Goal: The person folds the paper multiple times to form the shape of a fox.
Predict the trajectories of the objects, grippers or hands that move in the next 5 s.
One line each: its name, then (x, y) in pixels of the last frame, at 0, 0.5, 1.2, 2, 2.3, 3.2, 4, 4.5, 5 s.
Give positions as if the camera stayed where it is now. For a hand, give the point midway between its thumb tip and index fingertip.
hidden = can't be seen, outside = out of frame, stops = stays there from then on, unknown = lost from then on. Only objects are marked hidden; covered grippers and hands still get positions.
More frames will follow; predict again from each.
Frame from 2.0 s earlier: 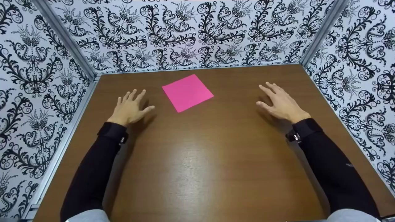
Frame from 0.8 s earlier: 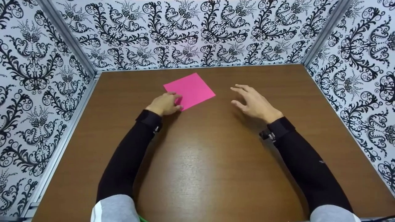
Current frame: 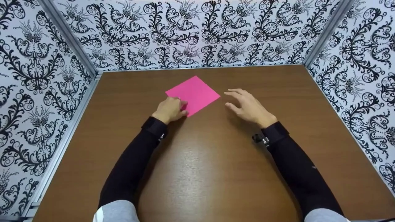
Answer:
pink origami paper: (193, 96) (199, 99) (204, 104) (203, 109) (204, 110) (205, 114) stops
left hand: (186, 113) (196, 117) (204, 122) (206, 128) (204, 124) (203, 122) (201, 121) (194, 107) (195, 99)
right hand: (227, 100) (224, 105) (219, 112) (218, 122) (218, 124) (218, 129) (219, 133) stops

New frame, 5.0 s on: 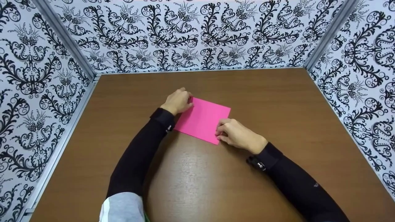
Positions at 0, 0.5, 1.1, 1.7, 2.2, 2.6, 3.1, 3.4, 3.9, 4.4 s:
pink origami paper: (204, 120) (204, 120) (204, 120) (204, 119) (204, 120) (205, 121) (206, 122) (207, 123) (209, 123) (211, 123)
left hand: (193, 103) (193, 103) (195, 102) (194, 99) (196, 103) (200, 109) (202, 113) (205, 117) (206, 123) (209, 131)

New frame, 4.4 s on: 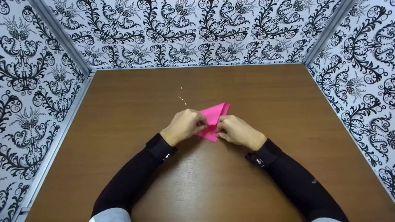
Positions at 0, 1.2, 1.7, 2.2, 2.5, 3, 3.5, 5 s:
left hand: (208, 128) (210, 138) (210, 139) (214, 140) (211, 140) (212, 140) (213, 142) (211, 139)

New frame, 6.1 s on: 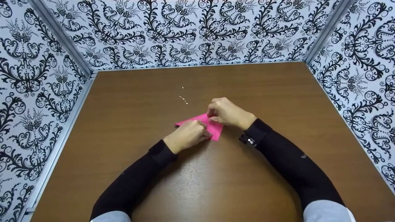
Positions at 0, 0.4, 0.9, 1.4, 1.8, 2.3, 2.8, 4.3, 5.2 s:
right hand: (210, 120) (207, 118) (205, 116) (204, 116) (204, 114) (205, 114) (209, 113) (228, 105) (235, 103)

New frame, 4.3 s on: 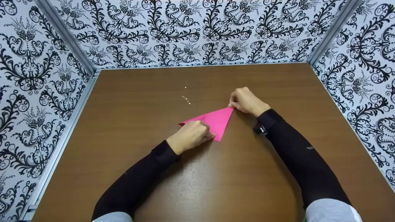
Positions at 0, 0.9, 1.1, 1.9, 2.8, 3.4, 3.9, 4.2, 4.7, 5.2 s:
left hand: (212, 140) (212, 140) (211, 140) (211, 139) (211, 141) (207, 129) (207, 121) (208, 120) (206, 121) (201, 123)
right hand: (231, 106) (238, 104) (238, 103) (221, 118) (220, 131) stops

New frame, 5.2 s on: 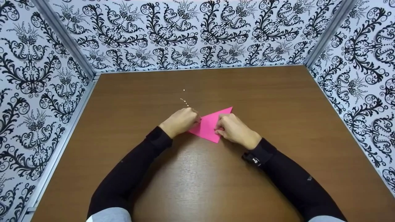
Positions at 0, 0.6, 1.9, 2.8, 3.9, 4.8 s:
left hand: (199, 125) (193, 126) (193, 127) (185, 130) (172, 132) (198, 128)

